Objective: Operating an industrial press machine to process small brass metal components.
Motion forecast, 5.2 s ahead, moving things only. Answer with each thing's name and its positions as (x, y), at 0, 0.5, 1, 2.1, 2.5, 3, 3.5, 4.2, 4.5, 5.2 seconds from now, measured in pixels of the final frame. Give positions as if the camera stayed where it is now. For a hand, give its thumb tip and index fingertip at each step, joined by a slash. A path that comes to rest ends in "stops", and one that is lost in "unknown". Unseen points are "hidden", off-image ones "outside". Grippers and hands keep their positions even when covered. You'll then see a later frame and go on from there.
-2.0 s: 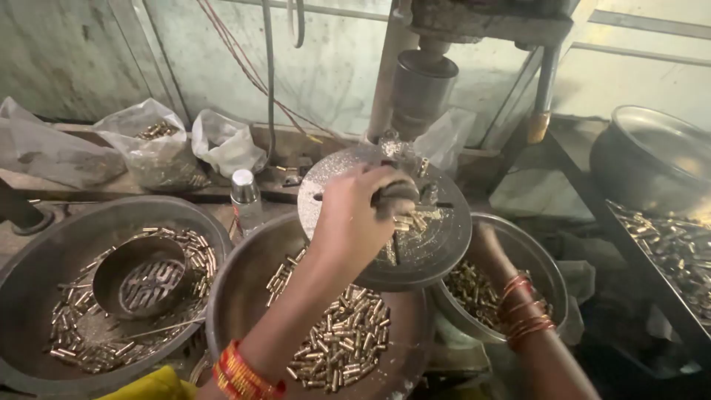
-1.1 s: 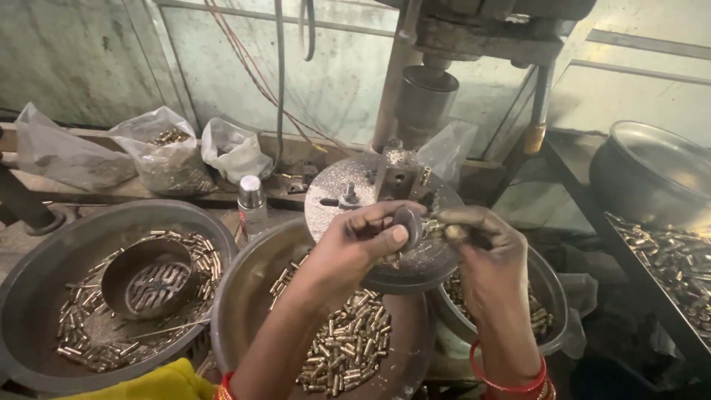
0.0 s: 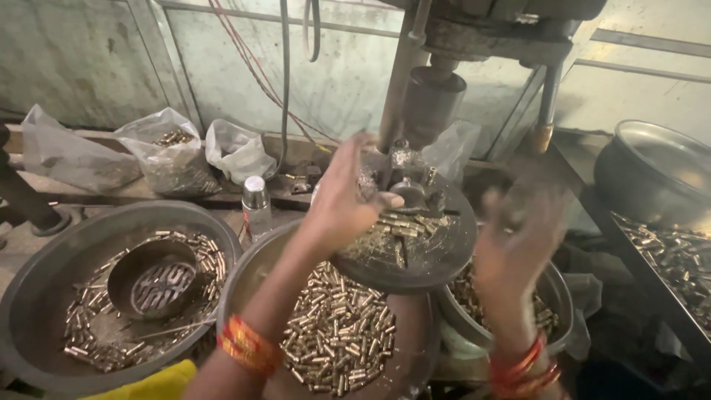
round metal holder with disc knob: (407, 193) (405, 200) (402, 187) (376, 220) (368, 217) (380, 219) (392, 231) (401, 202) (403, 194) (399, 184)
press lever with brass-colored tip: (548, 107) (544, 95) (540, 85) (531, 102) stops
small brass pin: hidden hidden hidden hidden hidden (481, 223) (419, 228) (403, 180) hidden hidden
left hand: (391, 197)/(372, 139) (401, 205)/(387, 144) (388, 195)/(392, 162) (377, 229)/(379, 201) (373, 222)/(375, 200) (388, 222)/(390, 198) (393, 233)/(402, 219) (386, 227)/(397, 191) (381, 210)/(398, 182) (398, 192)/(379, 126)
right hand: (488, 188)/(508, 176) (518, 67)/(523, 43) (498, 114)/(497, 106) (462, 264)/(462, 254) (453, 273)/(457, 272) (488, 234)/(492, 220) (425, 231)/(423, 216) (433, 219)/(428, 207) (431, 220)/(426, 209) (507, 92)/(557, 46)

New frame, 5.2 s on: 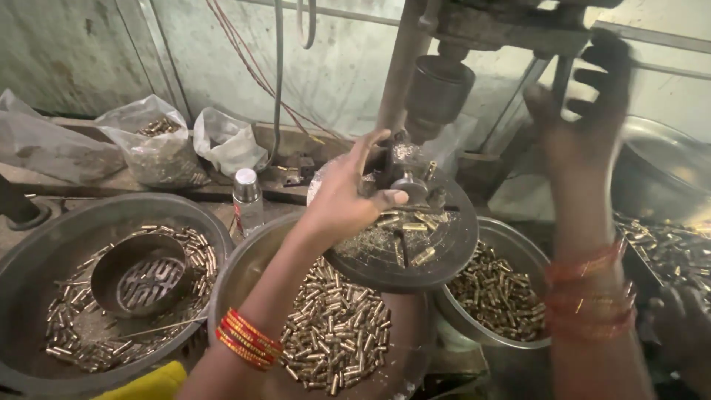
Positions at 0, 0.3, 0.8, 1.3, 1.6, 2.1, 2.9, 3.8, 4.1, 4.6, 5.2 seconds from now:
round metal holder with disc knob: (409, 189) (411, 194) (409, 196) (414, 198) (402, 210) (378, 208) (399, 223) (414, 205) (405, 194) (409, 191) (413, 196)
press lever with brass-colored tip: (561, 84) (558, 84) (555, 84) (556, 102) stops
small brass pin: hidden hidden hidden hidden hidden (466, 219) (433, 220) (406, 181) hidden hidden hidden
left hand: (408, 197)/(388, 126) (411, 201)/(387, 138) (400, 204)/(403, 167) (413, 205)/(425, 182) (409, 223)/(413, 196) (378, 216)/(390, 200) (396, 227)/(406, 224) (387, 220)/(408, 192) (389, 198)/(373, 154) (409, 200)/(387, 137) (401, 202)/(383, 141)
right hand: (527, 91)/(585, 42) (526, 46)/(527, 22) (511, 99)/(501, 94) (453, 268)/(450, 261) (454, 256)/(451, 256) (483, 227)/(485, 212) (454, 221)/(449, 208) (441, 224)/(437, 206) (447, 219)/(444, 203) (513, 64)/(510, 43) (502, 64)/(500, 44)

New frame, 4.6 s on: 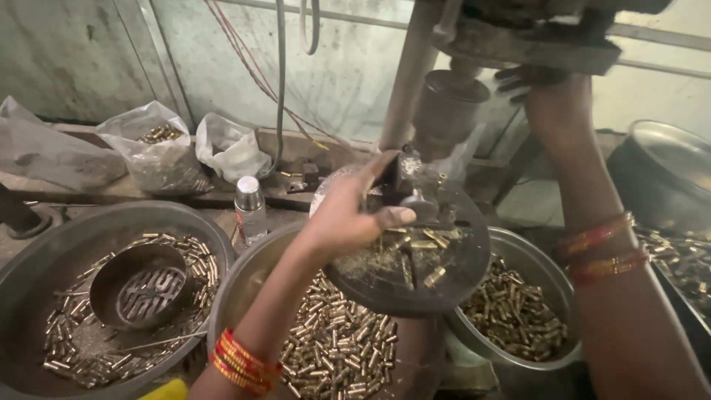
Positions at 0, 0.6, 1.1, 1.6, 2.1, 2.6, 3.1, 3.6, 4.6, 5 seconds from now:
round metal holder with disc knob: (418, 208) (422, 214) (414, 215) (413, 221) (380, 220) (401, 231) (396, 243) (402, 225) (416, 208) (419, 201)
press lever with brass-colored tip: (580, 118) (580, 118) (580, 118) (580, 118) (580, 118) (580, 118) (580, 118) (580, 118) (582, 99) (578, 102)
small brass pin: hidden hidden hidden hidden (511, 228) (431, 225) (424, 239) (415, 207) hidden hidden
left hand: (418, 218)/(394, 150) (410, 220)/(390, 155) (412, 224)/(421, 202) (420, 229)/(426, 218) (380, 227)/(390, 205) (397, 241)/(408, 218) (395, 253)/(400, 235) (399, 235)/(396, 216) (409, 209)/(391, 136) (407, 204)/(386, 137)
right hand: (527, 72)/(524, 50) (514, 71)/(512, 50) (460, 255)/(455, 247) (449, 254)/(443, 251) (514, 235)/(530, 210) (442, 234)/(441, 214) (440, 229)/(441, 219) (440, 223)/(442, 201) (537, 109)/(574, 68) (517, 64)/(520, 39)

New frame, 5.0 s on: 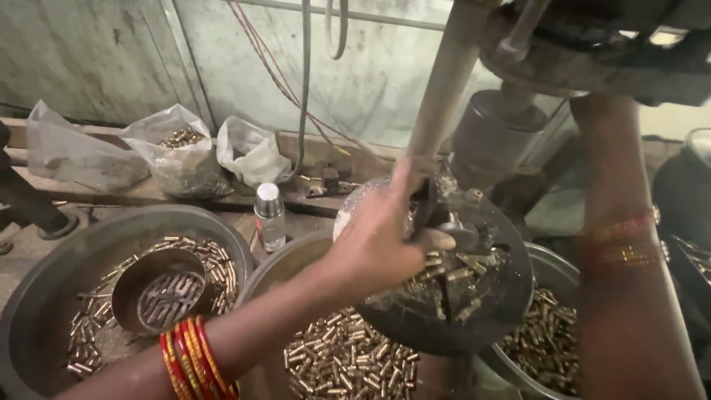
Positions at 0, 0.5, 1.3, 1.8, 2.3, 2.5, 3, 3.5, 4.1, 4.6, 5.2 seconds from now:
round metal holder with disc knob: (455, 236) (458, 242) (446, 248) (421, 243) (434, 262) (440, 266) (438, 244) (444, 232) (449, 241) stops
small brass pin: hidden hidden hidden (534, 254) (464, 260) (465, 264) (442, 223) hidden hidden hidden hidden
left hand: (442, 239)/(419, 160) (453, 246)/(467, 220) (460, 272)/(461, 254) (425, 258)/(436, 238) (429, 270)/(435, 256) (437, 263)/(443, 261) (429, 253)/(432, 229) (431, 236)/(416, 155) (440, 246)/(414, 185) (444, 249)/(458, 223) (457, 256)/(467, 233)
right hand: (564, 70)/(569, 42) (527, 278)/(528, 247) (512, 300)/(512, 293) (550, 260)/(546, 239) (479, 263)/(484, 251) (473, 271)/(475, 260) (493, 267)/(485, 254) (612, 154)/outside (562, 71)/(567, 38) (500, 273)/(497, 264) (485, 269)/(480, 263)

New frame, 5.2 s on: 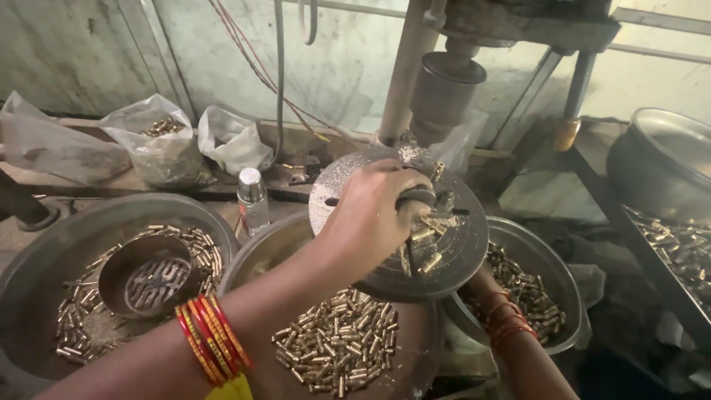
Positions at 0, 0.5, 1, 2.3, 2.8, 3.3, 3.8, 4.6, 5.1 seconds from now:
round metal holder with disc knob: (416, 198) (379, 201) (406, 219) (404, 208) (406, 217) (412, 199) (412, 191) (417, 187) (361, 206)
press lever with brass-colored tip: (575, 99) (575, 99) (575, 99) (575, 99) (575, 99) (575, 99) (575, 99) (562, 72) (567, 94)
small brass pin: hidden (510, 220) (438, 216) (436, 215) (432, 220) (413, 179) hidden hidden hidden
left hand: (423, 210)/(430, 189) (383, 212)/(390, 187) (407, 232)/(415, 213) (397, 212)/(404, 204) (404, 222)/(416, 212) (405, 206)/(412, 184) (406, 197)/(389, 127) (403, 198)/(422, 173) (363, 212)/(363, 185)
right hand: (462, 245)/(457, 240) (519, 225)/(519, 214) (454, 211)/(455, 196) (450, 219)/(469, 184) (443, 227)/(451, 189) (443, 228)/(445, 203) (533, 98)/(592, 51) (523, 79)/(508, 70) (448, 213)/(446, 195)

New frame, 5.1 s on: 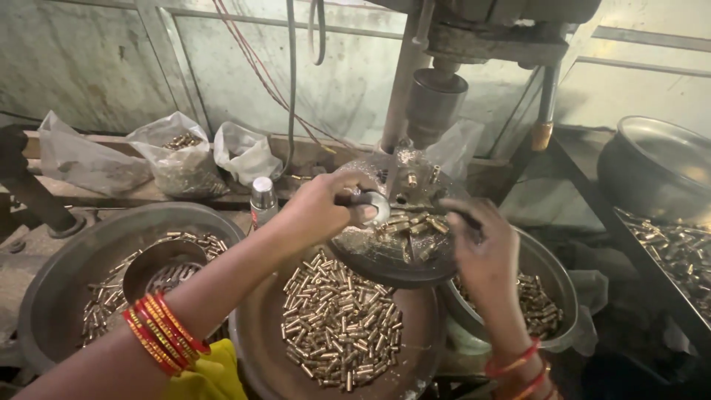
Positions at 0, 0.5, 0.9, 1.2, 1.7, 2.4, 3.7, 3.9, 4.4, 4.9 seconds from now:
round metal holder with disc knob: (372, 209) (319, 177) (299, 170) (293, 211) (297, 219) (305, 212) (321, 289) (322, 286) (321, 293) (337, 309)
handful of brass pins: (413, 224) (413, 224) (413, 224) (413, 224) (381, 229) (319, 238) hidden hidden hidden hidden
left hand: (374, 214)/(374, 190) (320, 174)/(315, 169) (296, 169)/(289, 162) (289, 213)/(273, 214) (290, 221)/(290, 220) (295, 220)/(301, 215) (325, 285)/(305, 262) (326, 283)/(315, 269) (321, 283)/(312, 277) (338, 300)/(333, 288)
right hand: (451, 215)/(448, 198) (402, 180)/(419, 197) (403, 184)/(422, 200) (405, 186)/(421, 204) (409, 223)/(409, 207) (343, 243)/(320, 205) (348, 392)/(327, 368) (342, 383)/(317, 362) (337, 307)/(327, 287) (399, 342)/(398, 309)

